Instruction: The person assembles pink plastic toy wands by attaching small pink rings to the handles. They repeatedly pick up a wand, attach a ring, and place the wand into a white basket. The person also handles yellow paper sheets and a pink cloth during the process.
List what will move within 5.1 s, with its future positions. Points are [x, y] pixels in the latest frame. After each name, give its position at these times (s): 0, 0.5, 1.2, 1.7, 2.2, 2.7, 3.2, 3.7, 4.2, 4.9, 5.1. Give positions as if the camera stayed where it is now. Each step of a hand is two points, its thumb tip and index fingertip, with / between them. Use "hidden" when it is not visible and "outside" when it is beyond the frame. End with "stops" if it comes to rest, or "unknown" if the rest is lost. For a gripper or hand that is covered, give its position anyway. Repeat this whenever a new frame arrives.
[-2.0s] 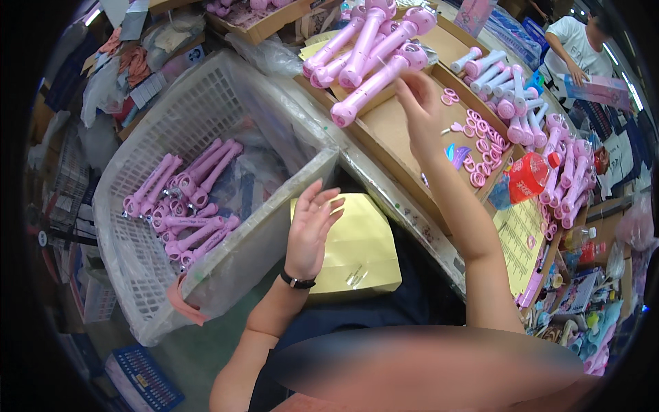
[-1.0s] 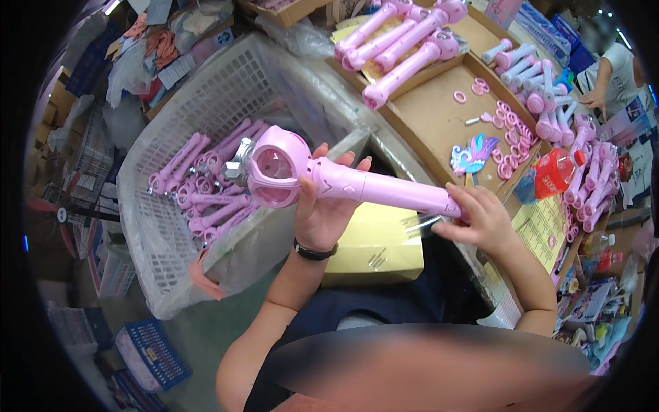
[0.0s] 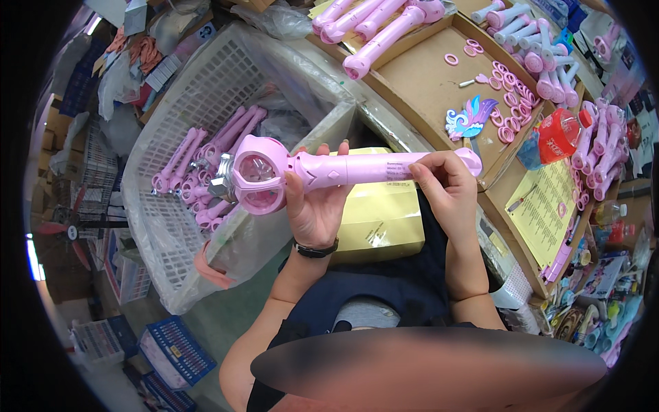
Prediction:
pink toy wand: [345, 170] [346, 170] [320, 171] [316, 96] [336, 119] [416, 102] [596, 110] [589, 113] hidden hidden hidden
creased yellow sticker backing sheet: [379, 211] [379, 211] [379, 211] [379, 211] [379, 211] [379, 211] [369, 207] [367, 206] [365, 208] [378, 264] [376, 261]
clear printed label sticker: [397, 170] [396, 170] [378, 175] [370, 175] [363, 175] [440, 182] hidden hidden hidden hidden hidden
clear printed label sticker: hidden hidden hidden hidden hidden hidden [344, 166] [345, 168] [343, 165] [367, 225] [366, 224]
left hand: [284, 177]/[302, 149] [283, 178]/[304, 150] [263, 188]/[278, 141] [335, 129]/[290, 103] [299, 131]/[383, 170] [345, 149]/[365, 121] [308, 171]/[314, 166] [317, 176]/[322, 170] [332, 159]/[336, 148] [354, 202]/[363, 198] [355, 199]/[365, 193]
right hand: [413, 167]/[417, 167] [412, 169]/[415, 168] [431, 170]/[472, 128] [355, 183]/[370, 161] [356, 236]/[355, 217] [433, 236]/[438, 204] [582, 115]/[584, 121] [601, 127]/[607, 125] [353, 161]/[349, 142] [388, 221]/[375, 208] [392, 221]/[376, 211]

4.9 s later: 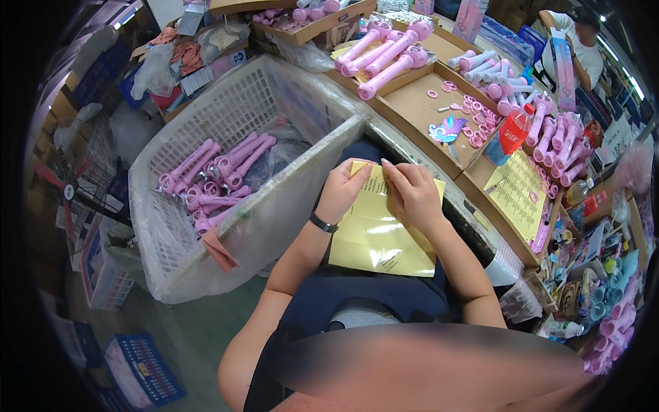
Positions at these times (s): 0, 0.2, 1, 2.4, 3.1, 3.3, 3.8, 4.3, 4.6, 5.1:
pink toy wand: [392, 72] [392, 72] [392, 72] [419, 82] [343, 146] [347, 142] [355, 143] [354, 141] [345, 141] [339, 87]
creased yellow sticker backing sheet: [386, 224] [384, 224] [381, 206] [374, 204] [377, 212] stops
clear printed label sticker: [378, 185] [377, 186] [414, 138] hidden [392, 132] [399, 147] [387, 144] [385, 147] [378, 139] [368, 149]
clear printed label sticker: hidden hidden [358, 165] [342, 159] hidden hidden hidden hidden hidden hidden
left hand: [369, 167]/[374, 167] [369, 168]/[374, 167] [346, 155]/[351, 144] [339, 182]/[323, 165] [321, 149]/[326, 133] [320, 147]/[329, 135] [333, 143]/[338, 132] [331, 146]/[339, 132] [324, 144]/[328, 129] [352, 101]/[318, 88]
right hand: [393, 184]/[386, 164] [396, 187]/[386, 169] [392, 179]/[420, 148] [406, 91]/[441, 84] [408, 163]/[408, 130] [414, 140]/[414, 138] [402, 136]/[401, 137] [396, 142]/[399, 142] [407, 143]/[431, 121] [358, 166]/[371, 143]

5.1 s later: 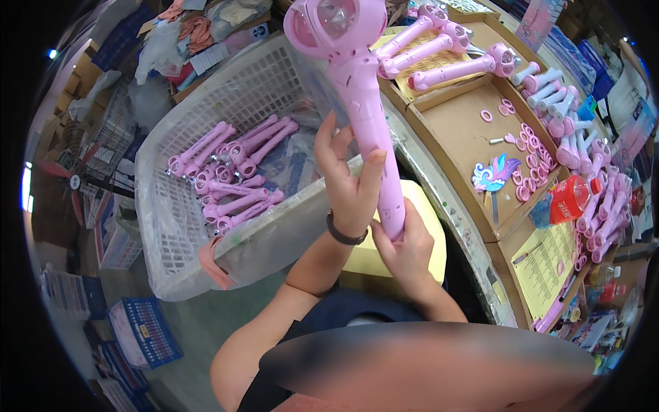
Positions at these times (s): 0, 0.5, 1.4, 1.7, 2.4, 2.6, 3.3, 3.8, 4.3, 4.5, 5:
pink toy wand: [366, 113] [353, 151] [608, 181] [610, 182] hidden hidden hidden hidden hidden hidden hidden
creased yellow sticker backing sheet: [386, 252] [386, 252] [385, 241] [395, 240] [394, 245] [387, 245] [390, 245] stops
clear printed label sticker: [390, 211] [374, 221] hidden hidden hidden hidden hidden hidden hidden hidden hidden
left hand: [376, 157]/[332, 117] [363, 187]/[394, 206] [344, 201]/[344, 191] [358, 191]/[367, 186] [363, 179]/[369, 185] [366, 180]/[365, 186] [363, 177]/[362, 186] [361, 178]/[361, 188] stops
right hand: [375, 222]/[398, 195] [373, 281]/[371, 249] [598, 185]/[596, 192] [612, 201]/[613, 199] [372, 187]/[374, 169] [377, 186]/[376, 170] [374, 186]/[372, 170] [377, 191]/[374, 175] [374, 191]/[369, 176] [378, 190]/[377, 173] [377, 194]/[379, 179]

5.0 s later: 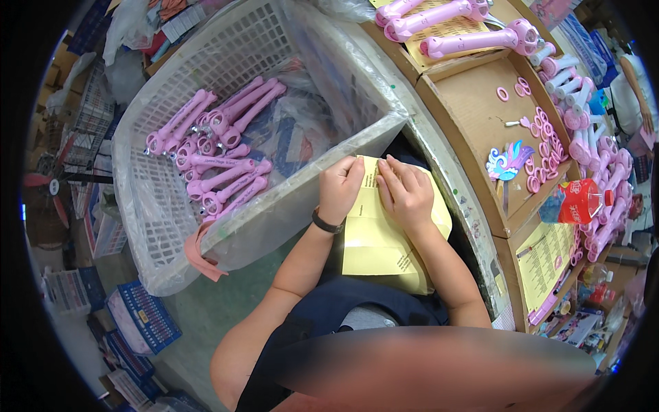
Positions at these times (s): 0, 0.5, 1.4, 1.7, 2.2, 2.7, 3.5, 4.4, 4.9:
clear printed label sticker: [371, 178] [370, 179] [379, 182] [383, 180] [380, 181] [382, 178] [381, 177] [378, 168] [378, 164]
left hand: [359, 159]/[362, 170] [359, 161]/[362, 170] [375, 198]/[373, 195] [378, 198]/[376, 196] [376, 198]/[373, 197] [372, 199]/[370, 198] [370, 196]/[370, 195] [365, 193]/[367, 176] [367, 196]/[368, 175]
right hand: [381, 177]/[384, 161] [381, 178]/[385, 161] [384, 192]/[381, 181] [392, 189]/[389, 181] [389, 193]/[384, 180] [391, 192]/[385, 179] [393, 184]/[397, 179] [388, 168]/[389, 163] [388, 156]/[388, 153]

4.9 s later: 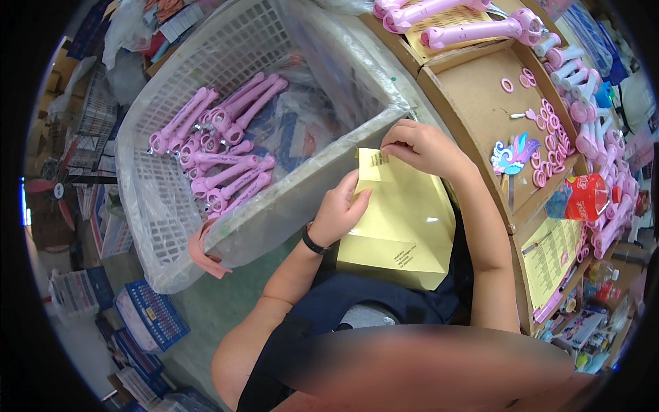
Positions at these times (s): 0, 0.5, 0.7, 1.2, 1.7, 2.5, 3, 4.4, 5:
pink toy wand: [481, 31] [481, 31] [481, 31] [481, 31] [485, 32] [404, 193] [397, 200] [389, 195] [373, 193]
clear printed label sticker: [379, 159] [397, 109] [416, 123] [383, 188] [377, 185] [417, 210] [447, 201] [437, 197] [437, 197]
left hand: [369, 191]/[370, 170] [365, 192]/[365, 173] [350, 191]/[345, 168] [367, 202]/[385, 182] [357, 197]/[364, 185] [356, 179]/[389, 156] [325, 200]/[351, 171] [324, 201]/[352, 172] [327, 217]/[347, 176]
right hand: [389, 150]/[389, 147] [405, 109]/[407, 109] [424, 129]/[428, 124] [397, 190]/[404, 159] [466, 14]/[519, 34] [443, 227]/[443, 195] [467, 205]/[470, 203] [453, 200]/[457, 198] [442, 196]/[471, 187]

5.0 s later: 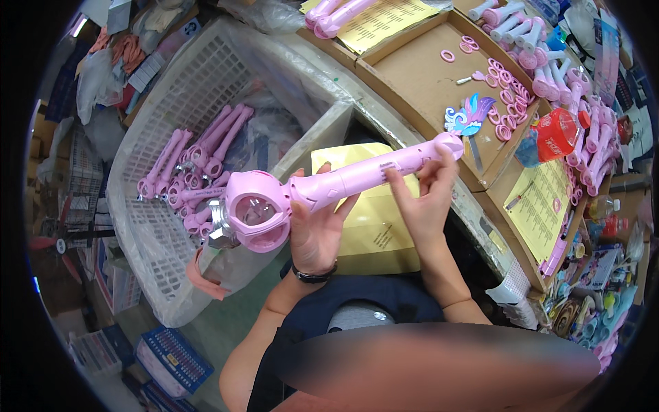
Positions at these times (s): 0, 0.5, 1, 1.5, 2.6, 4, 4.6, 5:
pink toy wand: [338, 184] [313, 104] [316, 111] [329, 110] [594, 112] hidden hidden hidden
creased yellow sticker backing sheet: [371, 214] [371, 214] [371, 214] [371, 214] [374, 205] [456, 361] [475, 353] [482, 354]
clear printed label sticker: [389, 169] [351, 153] [342, 173] [348, 167] hidden hidden hidden hidden
left hand: [288, 205]/[302, 170] [249, 127]/[267, 91] [312, 114]/[365, 112] [349, 150]/[354, 140] [320, 183]/[309, 167] [399, 265]/[415, 250] [416, 276]/[430, 262] [417, 280]/[428, 264]
right hand: [398, 168]/[424, 153] [374, 197]/[379, 162] [343, 238]/[342, 204] [355, 216]/[366, 188] [587, 119]/[584, 123] [455, 381]/[457, 374] [459, 377]/[457, 376] [470, 308]/[473, 308]

